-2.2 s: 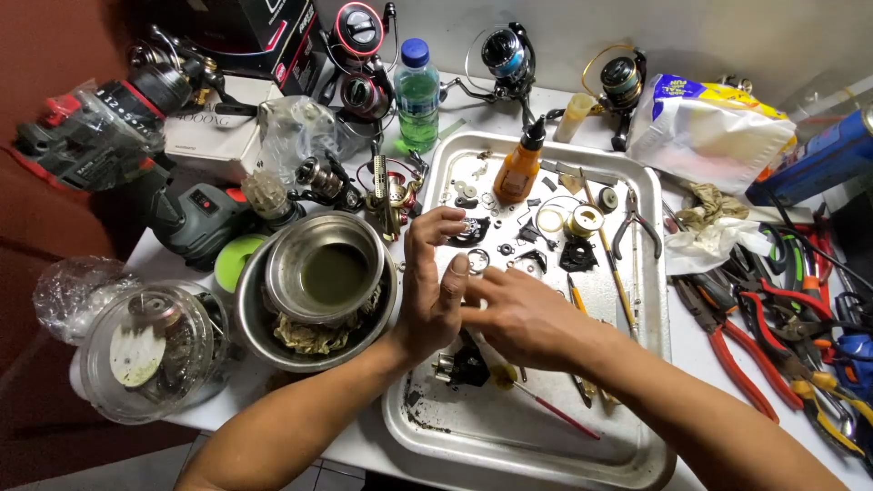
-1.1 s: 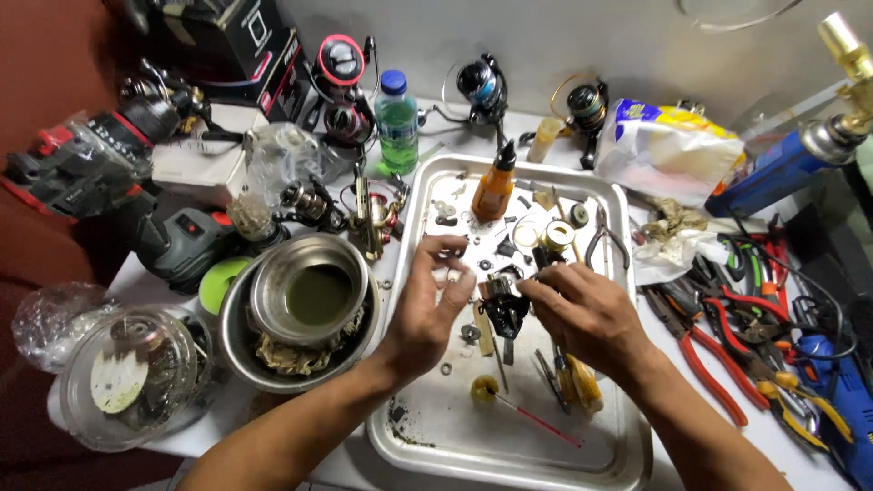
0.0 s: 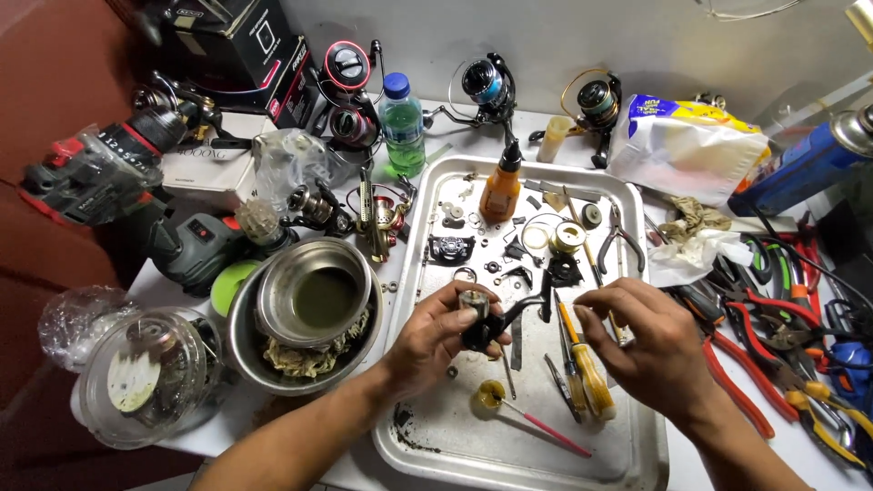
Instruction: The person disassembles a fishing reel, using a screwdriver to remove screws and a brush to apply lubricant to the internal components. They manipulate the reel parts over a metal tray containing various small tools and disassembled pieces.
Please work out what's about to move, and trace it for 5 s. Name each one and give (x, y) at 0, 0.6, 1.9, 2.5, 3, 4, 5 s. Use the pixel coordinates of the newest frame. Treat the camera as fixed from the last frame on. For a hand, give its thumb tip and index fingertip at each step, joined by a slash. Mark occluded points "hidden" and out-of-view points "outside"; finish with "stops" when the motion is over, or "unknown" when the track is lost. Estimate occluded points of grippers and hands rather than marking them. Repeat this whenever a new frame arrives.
black fishing reel body: (484, 322) (477, 312) (473, 320) (460, 307) (469, 326) (470, 349) (461, 351)
left hand: (474, 315)/(491, 304) (461, 304)/(481, 284) (461, 304)/(492, 286) (452, 286)/(458, 273) (485, 343)/(486, 298) (493, 371)/(502, 342) (490, 375)/(496, 344)
right hand: (580, 311)/(580, 308) (548, 367)/(558, 359) (575, 330)/(579, 327) (600, 328)/(606, 329) (575, 360)/(604, 366) (589, 366)/(587, 361) (588, 377)/(576, 347)

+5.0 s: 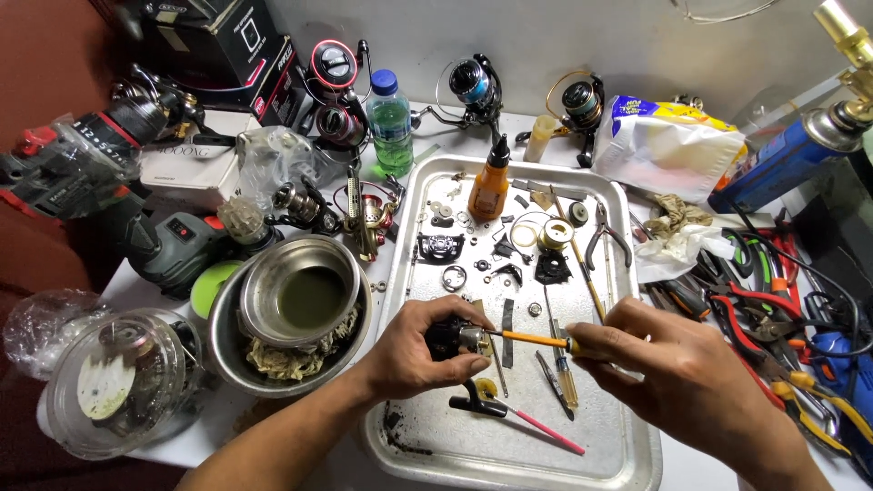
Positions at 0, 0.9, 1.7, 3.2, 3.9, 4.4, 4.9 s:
yellow-handled screwdriver with orange shaft: (570, 345) (566, 351) (574, 332) (570, 328) (568, 330) (572, 325) (567, 316)
left hand: (482, 364)/(488, 335) (492, 377)/(481, 341) (488, 376)/(486, 332) (481, 360)/(484, 324) (486, 365)/(484, 323) (488, 362)/(484, 322) (486, 351)/(479, 315)
right hand: (581, 364)/(568, 334) (568, 371)/(557, 344) (632, 315)/(605, 267) (615, 321)/(601, 312) (616, 320)/(598, 315) (633, 337)/(632, 297) (656, 299)/(603, 281)

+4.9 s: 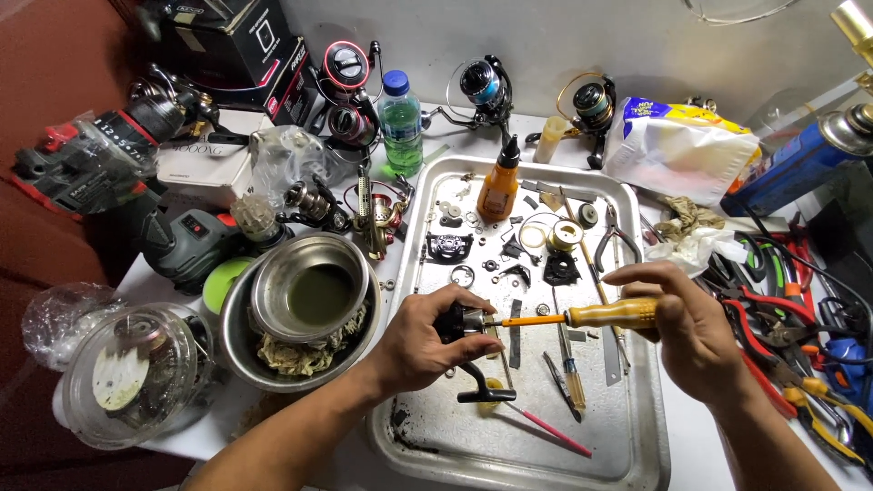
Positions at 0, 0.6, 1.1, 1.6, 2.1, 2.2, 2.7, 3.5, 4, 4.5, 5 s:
left hand: (495, 350)/(489, 315) (474, 314)/(487, 309) (475, 315)/(489, 316) (473, 309)/(487, 312) (477, 307)/(488, 308) (481, 315)/(489, 312) (479, 314)/(488, 312) (476, 305)/(487, 312) (481, 328)/(493, 316) (493, 345)/(500, 323) (491, 348)/(501, 328)
right hand: (668, 301)/(614, 283) (643, 322)/(633, 301) (633, 326)/(622, 308) (632, 347)/(604, 326) (619, 338)/(598, 319) (618, 324)/(597, 317) (640, 310)/(603, 293) (632, 294)/(596, 296) (646, 315)/(634, 301) (634, 315)/(620, 304) (627, 330)/(622, 311)

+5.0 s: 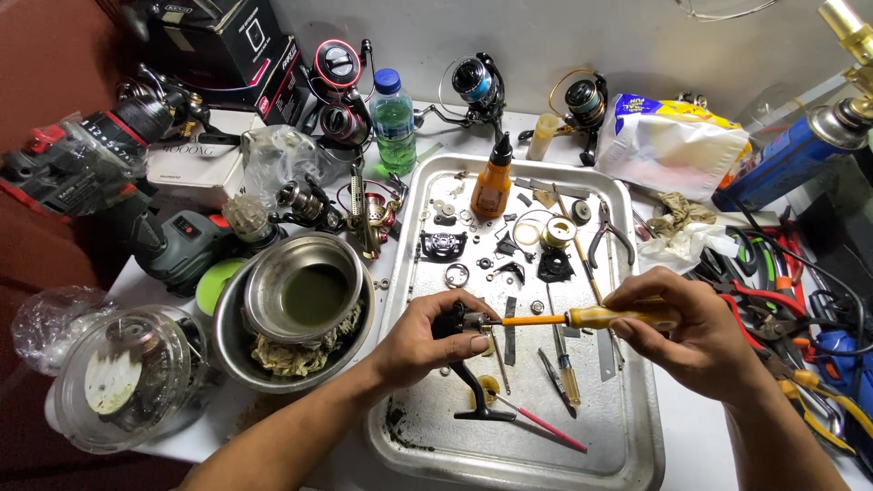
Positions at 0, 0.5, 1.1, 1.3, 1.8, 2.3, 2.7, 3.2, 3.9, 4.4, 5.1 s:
right hand: (620, 325)/(615, 306) (634, 316)/(618, 290) (633, 321)/(625, 277) (643, 296)/(604, 290) (625, 323)/(627, 299) (619, 317)/(615, 296) (629, 296)/(614, 307) (633, 327)/(633, 274) (639, 325)/(632, 305) (645, 316)/(628, 309) (642, 330)/(637, 304)

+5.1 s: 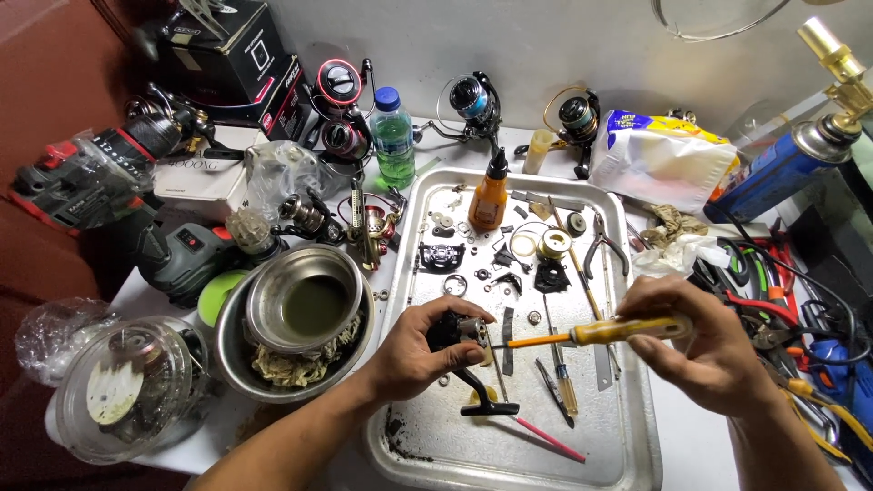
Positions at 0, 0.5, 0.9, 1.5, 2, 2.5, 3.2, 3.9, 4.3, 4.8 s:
right hand: (635, 338)/(630, 313) (633, 334)/(623, 310) (635, 336)/(625, 311) (633, 344)/(623, 322) (633, 361)/(623, 339) (635, 360)/(624, 342) (634, 342)/(621, 325) (625, 332)/(616, 314) (627, 320)/(613, 310) (630, 328)/(613, 319)

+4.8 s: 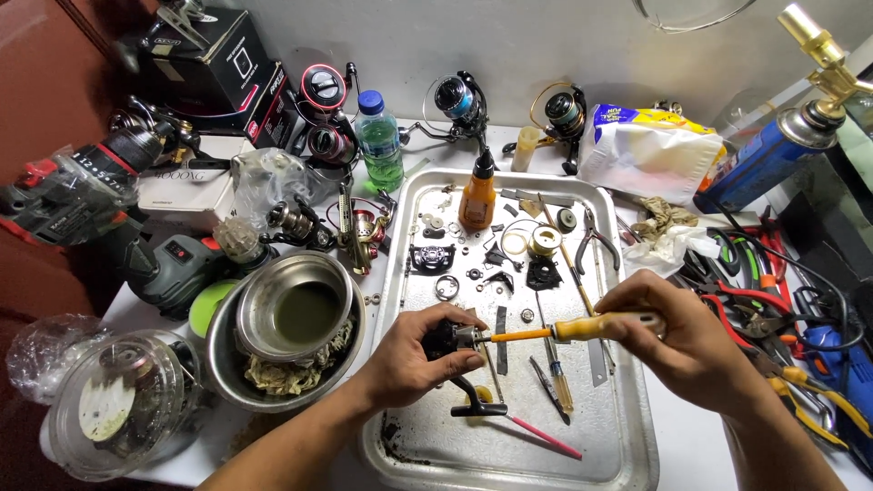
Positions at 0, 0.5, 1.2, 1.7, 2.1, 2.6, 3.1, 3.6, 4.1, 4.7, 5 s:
yellow-handled screwdriver with orange shaft: (566, 330) (563, 328) (572, 320) (569, 321) (566, 319) (569, 326) (569, 322) (570, 322) (585, 324) (607, 296) (613, 288)
left hand: (478, 361)/(481, 335) (475, 358)/(480, 330) (470, 365)/(480, 330) (472, 369)/(469, 340) (470, 372)/(469, 342) (479, 373)/(475, 340) (478, 374)/(479, 338) (478, 366)/(483, 334) (473, 363)/(478, 333) (455, 351)/(467, 331) (441, 349)/(460, 319)
right hand: (617, 322)/(601, 314) (619, 341)/(597, 298) (618, 328)/(615, 301) (610, 325)/(604, 305) (605, 320)/(601, 302) (629, 304)/(607, 305) (625, 333)/(611, 286) (621, 325)/(610, 283) (637, 314)/(625, 305) (655, 276)/(647, 278) (664, 268)/(651, 272)

